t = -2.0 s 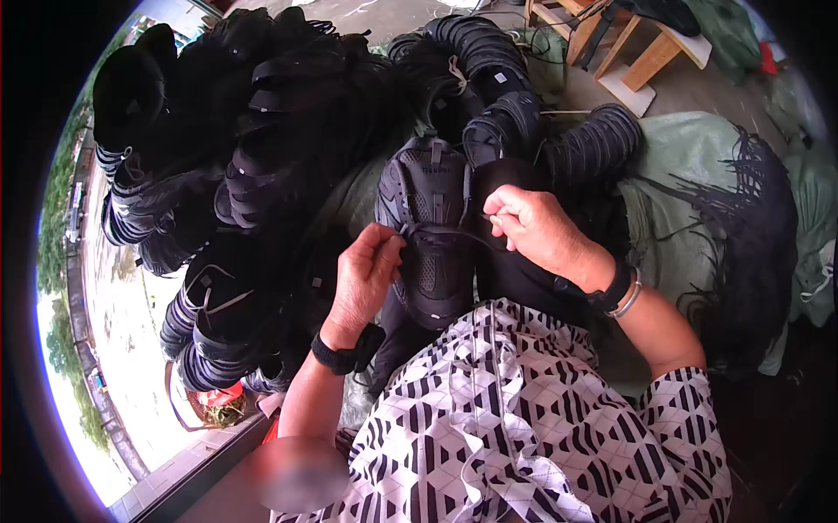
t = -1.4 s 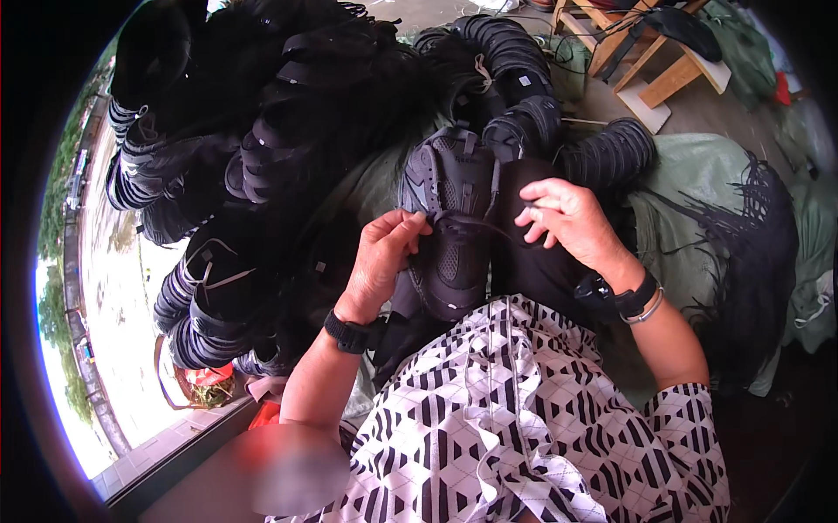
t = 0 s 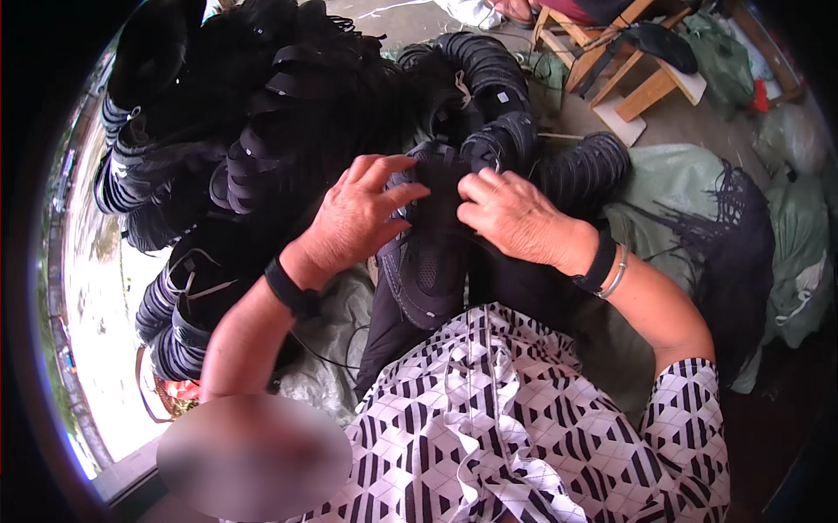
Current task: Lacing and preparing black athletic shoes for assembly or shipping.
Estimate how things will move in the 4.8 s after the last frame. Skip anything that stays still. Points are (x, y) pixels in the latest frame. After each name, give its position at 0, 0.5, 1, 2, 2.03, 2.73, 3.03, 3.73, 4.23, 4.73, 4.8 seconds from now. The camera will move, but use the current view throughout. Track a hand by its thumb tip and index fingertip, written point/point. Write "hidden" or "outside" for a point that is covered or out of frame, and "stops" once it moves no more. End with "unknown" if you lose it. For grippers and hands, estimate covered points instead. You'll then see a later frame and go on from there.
black athletic shoe upper: (427, 235) (430, 238) (432, 235) (416, 251) (414, 252) (426, 234) stops
black shoelace: (443, 222) (449, 230) (446, 226) (485, 157) (486, 157) (471, 212) (458, 221) (476, 212) (437, 218) (410, 211) (409, 210)
left hand: (398, 223)/(413, 195) (418, 228)/(407, 215) (435, 160)/(440, 184) (484, 196)/(500, 196) (490, 195)/(508, 203) (375, 221)/(387, 218) (407, 237)/(408, 228) (412, 221)/(411, 205) (389, 223)/(378, 221) (249, 175)/(255, 164) (222, 178)/(227, 168)
right hand: (482, 225)/(478, 216) (477, 230)/(473, 219) (475, 176)/(474, 178) (545, 59)/(519, 92) (545, 67)/(521, 96) (606, 155)/(599, 159) (494, 187)/(494, 189) (597, 168)/(608, 188) (474, 212)/(475, 229) (503, 242)/(506, 245) (501, 239)/(504, 243)

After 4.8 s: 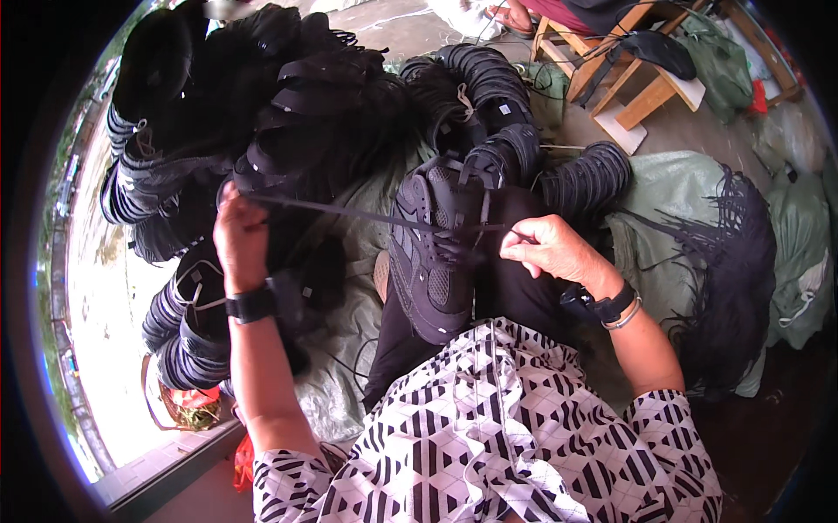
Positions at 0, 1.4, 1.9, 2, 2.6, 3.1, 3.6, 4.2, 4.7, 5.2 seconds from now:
black shoelace: (416, 225) (457, 247) (453, 248) (451, 244) (444, 238) (446, 240) (447, 240) (443, 244) stops
left hand: (231, 192)/(236, 182) (425, 224)/(420, 240) (398, 233)/(404, 225) (402, 222)/(402, 227) (384, 217)/(394, 208) (418, 227)/(409, 238) (419, 222)/(405, 229) (405, 244)/(417, 229) (430, 224)/(419, 229) (433, 217)/(423, 217)
right hand: (506, 252)/(509, 256) (489, 241)/(490, 241) (485, 234)/(495, 239) (486, 232)/(495, 239) (492, 234)/(495, 232) (490, 238)/(492, 233) (489, 237)/(490, 234) (479, 240)/(479, 236) (473, 239)/(472, 236) (466, 235)/(469, 234)

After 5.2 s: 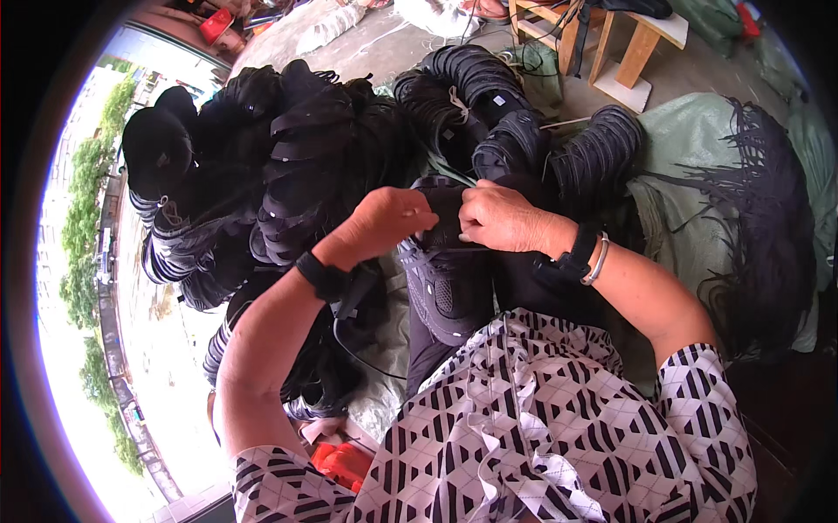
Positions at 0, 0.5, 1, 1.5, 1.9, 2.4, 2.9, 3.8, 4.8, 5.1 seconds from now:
black shoelace: (452, 250) (473, 232) (472, 231) (469, 235) (469, 236) (484, 238) (480, 238) (466, 236) (448, 243) (454, 238)
left hand: (432, 225)/(424, 226) (429, 204)/(429, 205) (415, 220)/(417, 220) (435, 227)/(437, 222) (440, 219)/(443, 208) (443, 226)/(449, 220) (461, 239)/(463, 231) (429, 228)/(420, 223) (431, 232)/(422, 229) (447, 226)/(433, 219)
right hand: (471, 234)/(474, 233) (498, 110)/(485, 123) (490, 186)/(480, 192) (497, 176)/(486, 182) (493, 178)/(480, 183) (503, 175)/(491, 176) (453, 201)/(454, 206) (471, 218)/(476, 213) (458, 215)/(460, 220) (455, 214)/(458, 228)

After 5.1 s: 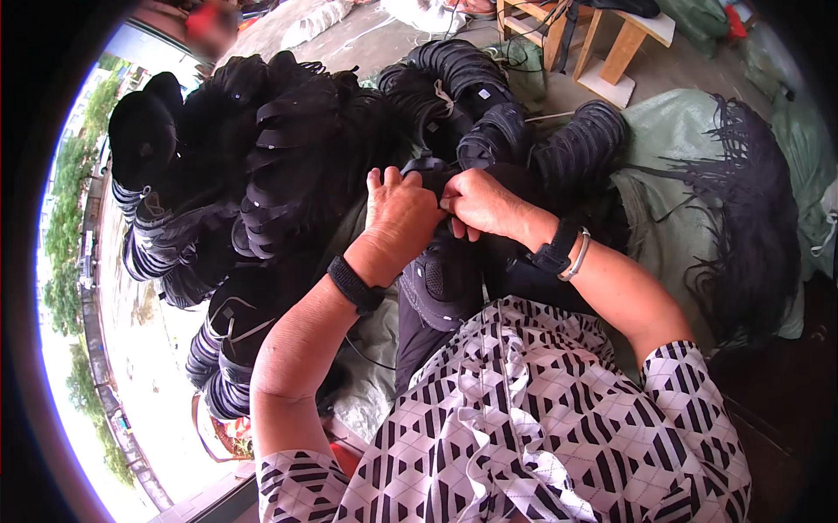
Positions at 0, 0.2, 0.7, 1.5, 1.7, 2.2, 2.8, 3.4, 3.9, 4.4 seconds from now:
black athletic shoe upper: (439, 251) (439, 249) (431, 236) (430, 241) (422, 248) (431, 246) stops
black shoelace: (443, 228) (442, 225) (443, 231) (439, 213) (425, 223) (448, 232) (447, 219) (453, 217) (430, 222) (423, 214)
left hand: (435, 215)/(420, 209) (428, 219)/(422, 213) (443, 239)/(448, 266) (246, 185)/(259, 165) (194, 285)/(200, 271) (413, 248)/(404, 232) (403, 227)/(396, 228) (405, 232)/(391, 222) (337, 198)/(341, 196) (268, 216)/(274, 214)
right hand: (443, 203)/(447, 217) (444, 206)/(447, 217) (451, 230)/(460, 221) (528, 146)/(537, 160) (676, 157)/(676, 175) (424, 189)/(409, 184) (475, 206)/(476, 203) (575, 175)/(565, 177) (487, 229)/(481, 233) (489, 214)/(492, 210)

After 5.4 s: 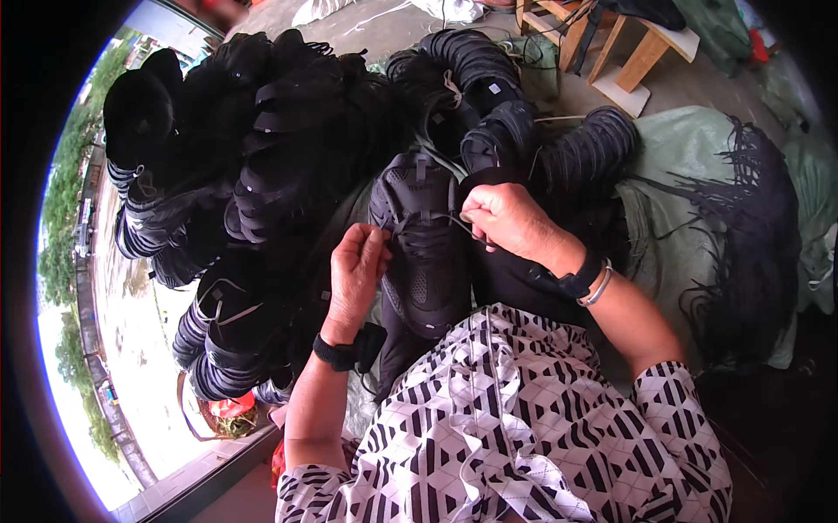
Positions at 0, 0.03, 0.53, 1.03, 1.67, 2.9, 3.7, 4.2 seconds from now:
black shoelace: (427, 221) (426, 220) (426, 219) (432, 219) (425, 226) (460, 169) (418, 227) (414, 233)
left hand: (379, 228)/(387, 235) (380, 231)/(388, 242) (382, 226)/(392, 242) (400, 213)/(392, 220) (398, 225)/(400, 210) (452, 235)/(451, 217) (384, 226)/(396, 204) (386, 228)/(381, 217)
right hand: (466, 212)/(469, 221) (465, 213)/(467, 222) (468, 202)/(473, 204) (476, 219)/(476, 220) (478, 210)/(470, 208) (510, 32)/(483, 37) (446, 166)/(445, 169) (413, 206)/(409, 204)

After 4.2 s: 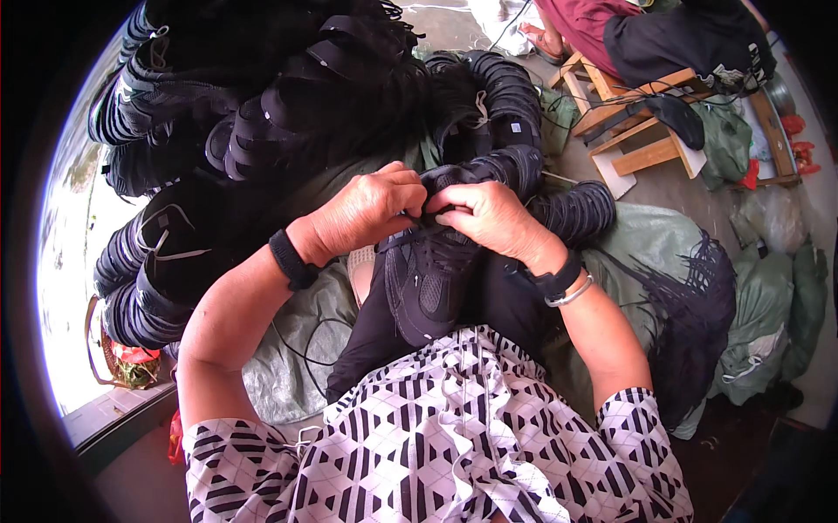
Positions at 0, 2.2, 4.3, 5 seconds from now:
black shoelace: (435, 239) (537, 221) (450, 220) (459, 227)
left hand: (406, 223)/(411, 211) (443, 215)/(455, 205) (200, 169)/(198, 155) (417, 201)/(433, 171)
right hand: (443, 213)/(437, 209) (801, 177)/(807, 195) (661, 261)/(649, 262) (492, 230)/(494, 231)

